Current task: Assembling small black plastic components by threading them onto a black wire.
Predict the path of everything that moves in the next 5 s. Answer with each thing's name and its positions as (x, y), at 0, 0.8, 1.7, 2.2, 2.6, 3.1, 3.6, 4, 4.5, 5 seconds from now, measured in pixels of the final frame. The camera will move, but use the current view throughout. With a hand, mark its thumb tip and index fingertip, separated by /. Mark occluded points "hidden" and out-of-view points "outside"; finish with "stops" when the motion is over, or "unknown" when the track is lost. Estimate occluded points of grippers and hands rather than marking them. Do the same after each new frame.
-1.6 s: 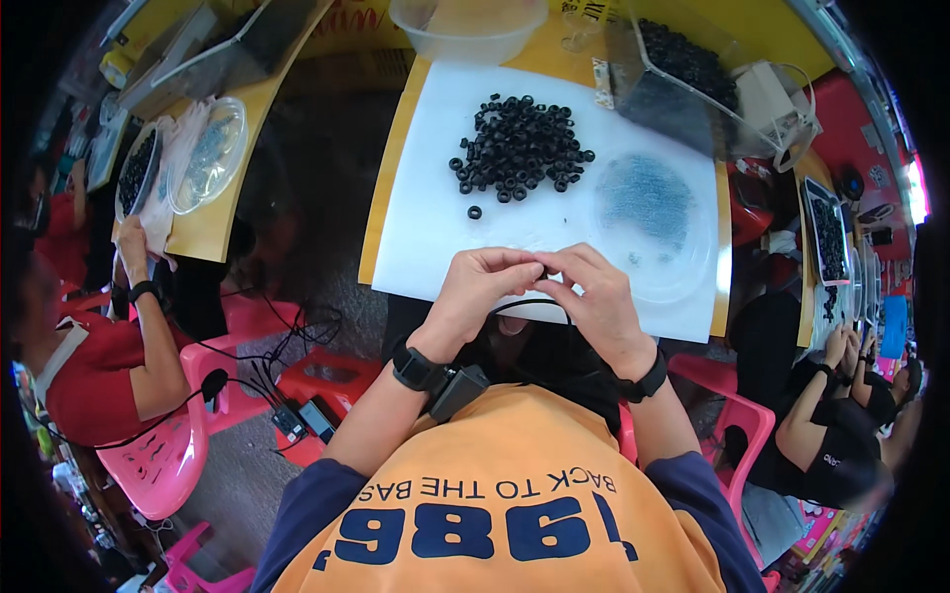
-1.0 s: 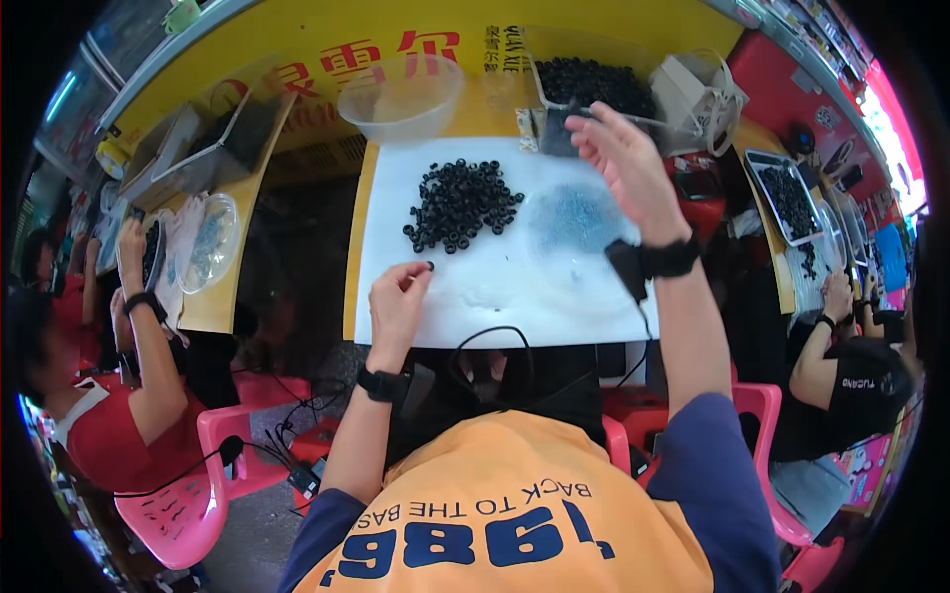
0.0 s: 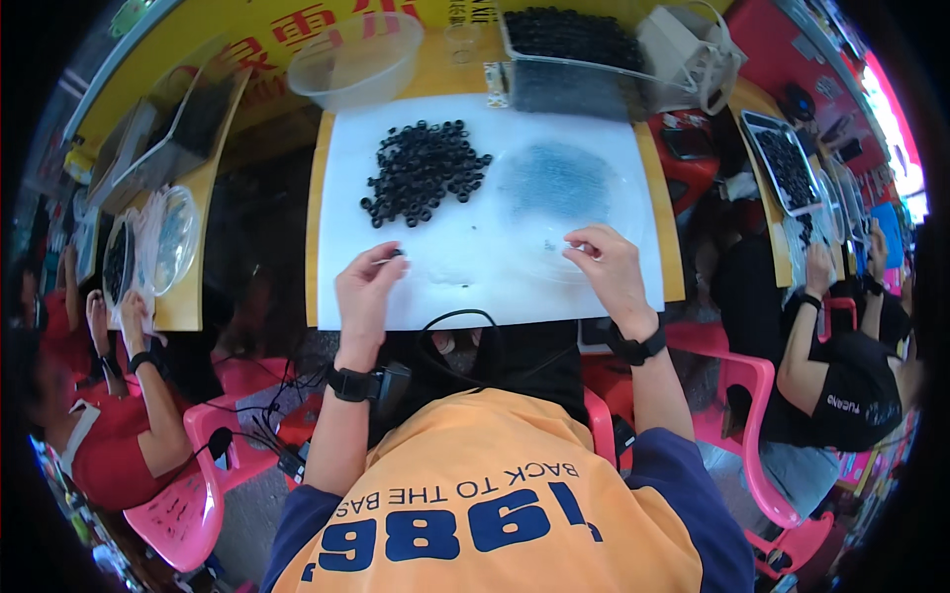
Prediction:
small black plastic ring: (398, 254) (461, 270) (425, 270) (428, 271) (438, 274) (442, 276) (438, 281) (452, 302) (463, 314) (437, 249)
small black plastic plug: hidden hidden (486, 182) (457, 246) (457, 268) (453, 273) (452, 281) hidden hidden hidden
left hand: (399, 264)/(398, 247) (455, 276)/(462, 260) (420, 278)/(427, 265) (418, 276)/(431, 265) (428, 278)/(439, 264) (432, 280)/(441, 265) (433, 281)/(443, 266) (442, 293)/(458, 287) (455, 306)/(470, 313) (442, 258)/(447, 252)
right hand: (571, 252)/(570, 240) (479, 279)/(477, 262) (493, 182)/(491, 181) (462, 248)/(453, 240) (465, 275)/(459, 261) (461, 281)/(456, 263) (458, 293)/(454, 275) (461, 319)/(446, 287) (468, 328)/(455, 299) (454, 261)/(443, 242)

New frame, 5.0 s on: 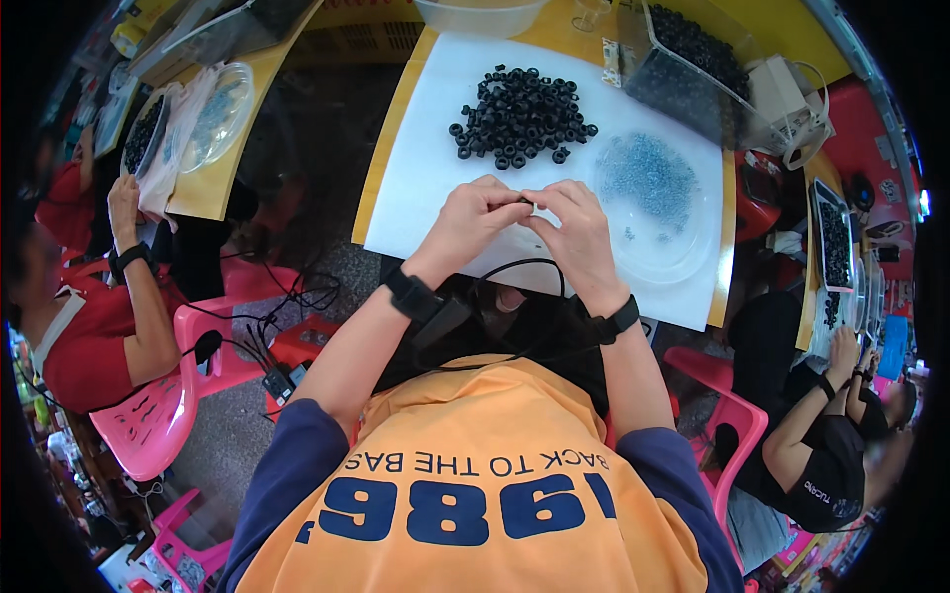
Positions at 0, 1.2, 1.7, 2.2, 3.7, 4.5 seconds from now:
small black plastic ring: hidden hidden hidden hidden (526, 198) (488, 217)
left hand: (522, 212)/(526, 208) (524, 240)/(527, 224) (525, 231)/(523, 213) (513, 201)/(523, 208) (505, 199)/(513, 196) (478, 219)/(491, 205)
right hand: (533, 219)/(530, 196) (481, 187)/(455, 184) (482, 186)/(459, 185) (542, 206)/(529, 180) (537, 204)/(538, 195) (663, 249)/(668, 241)

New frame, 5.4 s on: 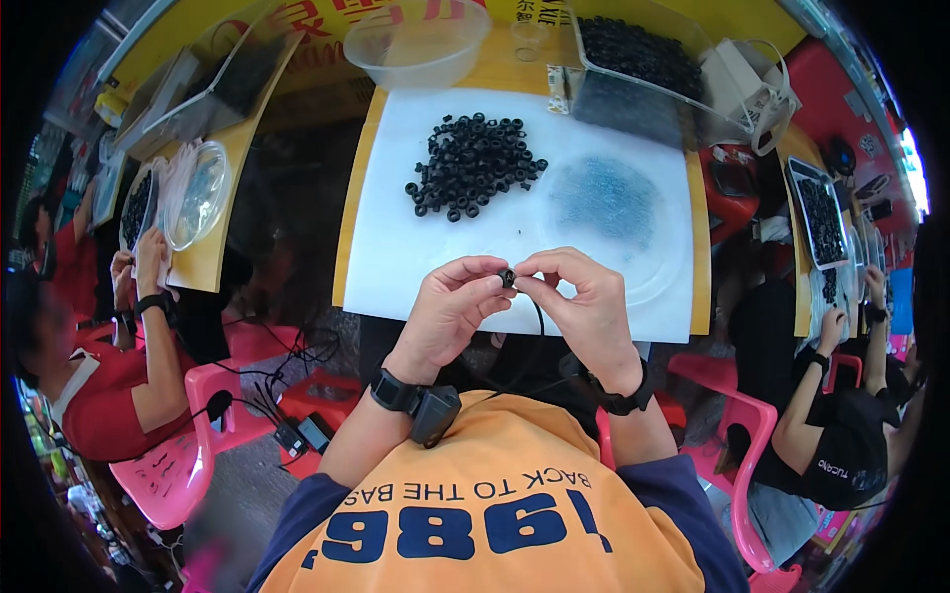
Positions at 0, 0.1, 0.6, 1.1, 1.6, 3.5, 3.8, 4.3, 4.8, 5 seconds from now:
small black plastic ring: (506, 277) (503, 278) (489, 269) (467, 273) (467, 269) (490, 298) (492, 301) (486, 305) (469, 289) (441, 288)
small black plastic plug: hidden hidden hidden (529, 185) (485, 269) hidden hidden hidden hidden hidden
left hand: (490, 280)/(500, 262) (488, 283)/(497, 265) (476, 277)/(480, 262) (455, 282)/(460, 267) (456, 278)/(461, 260) (461, 283)/(478, 286) (473, 290)/(485, 311) (469, 297)/(493, 310) (455, 283)/(471, 270) (431, 287)/(437, 256)
right hand: (526, 285)/(524, 269) (519, 284)/(519, 269) (526, 240)/(524, 223) (535, 187)/(535, 181) (495, 275)/(489, 261) (495, 320)/(484, 292) (492, 318)/(482, 289) (481, 324)/(472, 294) (465, 310)/(457, 281) (445, 301)/(432, 274)

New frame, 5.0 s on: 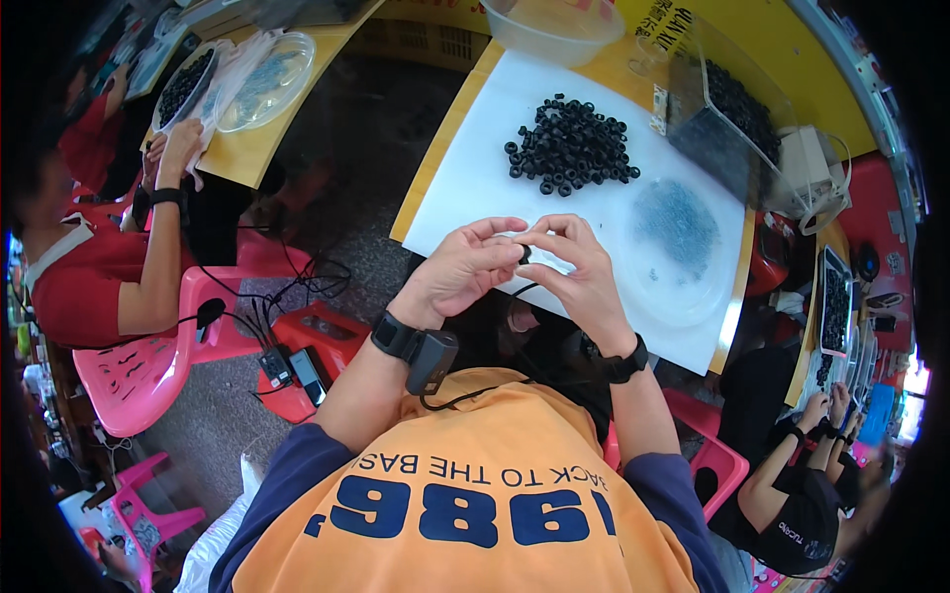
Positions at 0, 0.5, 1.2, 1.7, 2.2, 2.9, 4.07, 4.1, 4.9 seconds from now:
small black plastic ring: (522, 254) (491, 233) hidden hidden hidden (488, 237) hidden hidden (540, 279)
left hand: (513, 249)/(520, 221) (489, 241)/(484, 190) (486, 244)/(471, 195) (483, 250)/(472, 204) (482, 242)/(464, 191) (487, 250)/(464, 177) (487, 245)/(472, 190) (488, 245)/(472, 184) (485, 279)/(513, 264)
right hand: (525, 267)/(523, 237) (506, 239)/(503, 222) (448, 174)/(449, 169) (442, 186)/(445, 179) (434, 187)/(439, 179) (483, 152)/(460, 152) (451, 166)/(443, 159) (452, 161)/(444, 154) (542, 292)/(539, 274)

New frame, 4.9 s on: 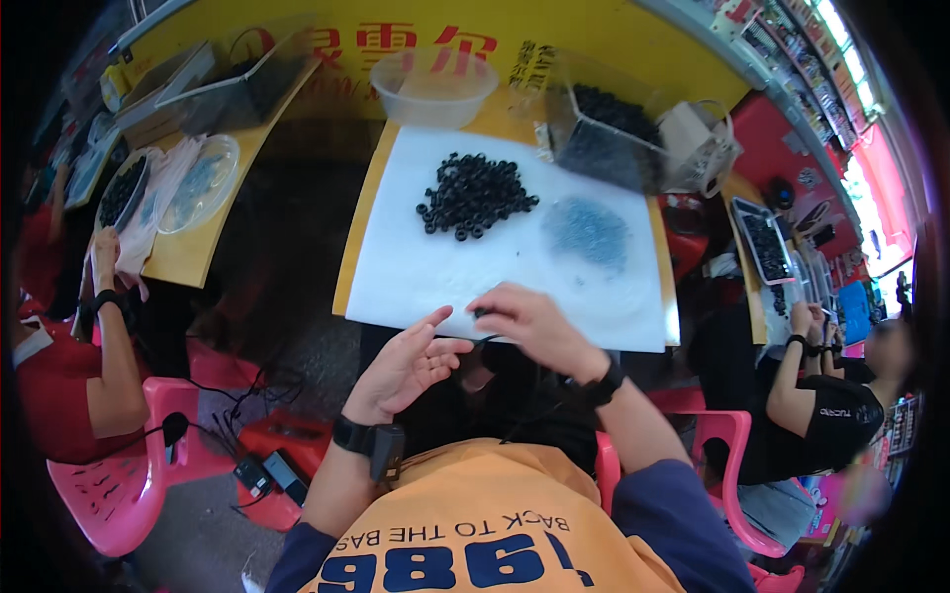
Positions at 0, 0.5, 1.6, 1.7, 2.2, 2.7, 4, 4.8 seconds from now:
small black plastic ring: hidden hidden (466, 342) (462, 342) (443, 340) (441, 337) (457, 326) (453, 317)
left hand: (430, 327)/(452, 313) (448, 336)/(465, 321) (449, 341)/(448, 332) (442, 338)/(446, 328) (435, 329)/(446, 332) (433, 327)/(445, 330) (447, 332)/(454, 317) (441, 323)/(446, 308)
right hand: (485, 324)/(477, 309) (512, 215)/(509, 206) (467, 353)/(459, 337) (497, 333)/(490, 314) (631, 274)/(625, 265) (637, 289)/(638, 287) (471, 329)/(469, 318) (470, 226)/(479, 217)

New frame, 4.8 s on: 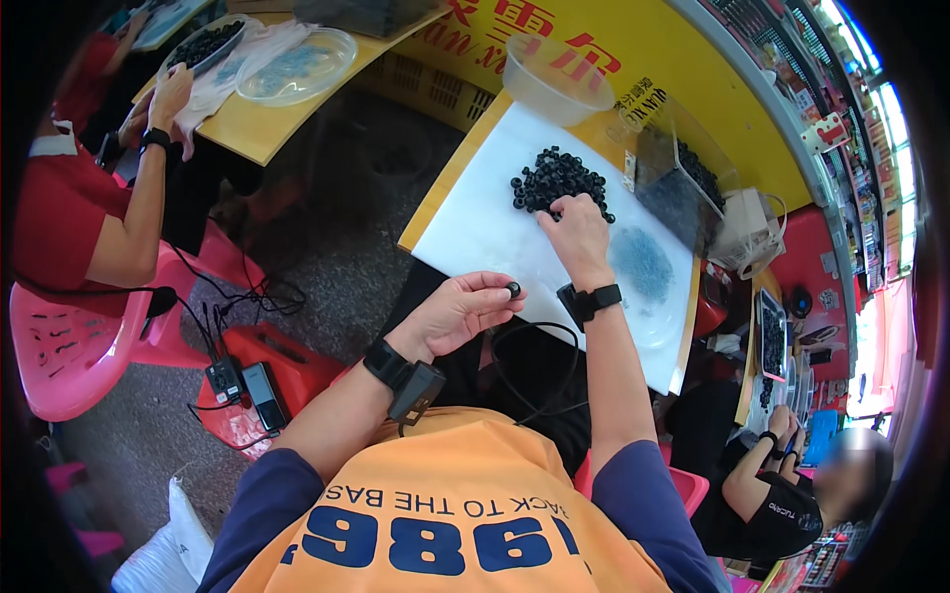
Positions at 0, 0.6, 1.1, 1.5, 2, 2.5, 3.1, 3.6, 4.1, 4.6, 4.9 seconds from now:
small black plastic ring: (514, 289) (507, 279) (514, 288) (514, 289) (521, 280) (543, 267) (552, 263) (555, 286) (552, 287) (567, 276) (563, 289)
small black plastic plug: hidden (558, 219) (551, 288) (621, 323) (540, 285) (558, 265) hidden hidden hidden hidden hidden
left hand: (501, 291)/(509, 279) (495, 281)/(503, 270) (501, 287)/(510, 278) (499, 286)/(509, 279) (509, 277)/(516, 269) (531, 264)/(536, 256) (546, 262)/(549, 252) (543, 280)/(549, 286) (538, 280)/(546, 295) (596, 320)/(583, 232) (599, 319)/(597, 285)
right hand: (545, 215)/(555, 210) (558, 223)/(554, 214) (552, 299)/(557, 285) (618, 332)/(627, 316) (545, 295)/(544, 284) (563, 273)/(563, 262) (556, 281)/(563, 271) (554, 302)/(555, 272) (549, 298)/(551, 273) (566, 290)/(560, 258) (561, 300)/(554, 277)

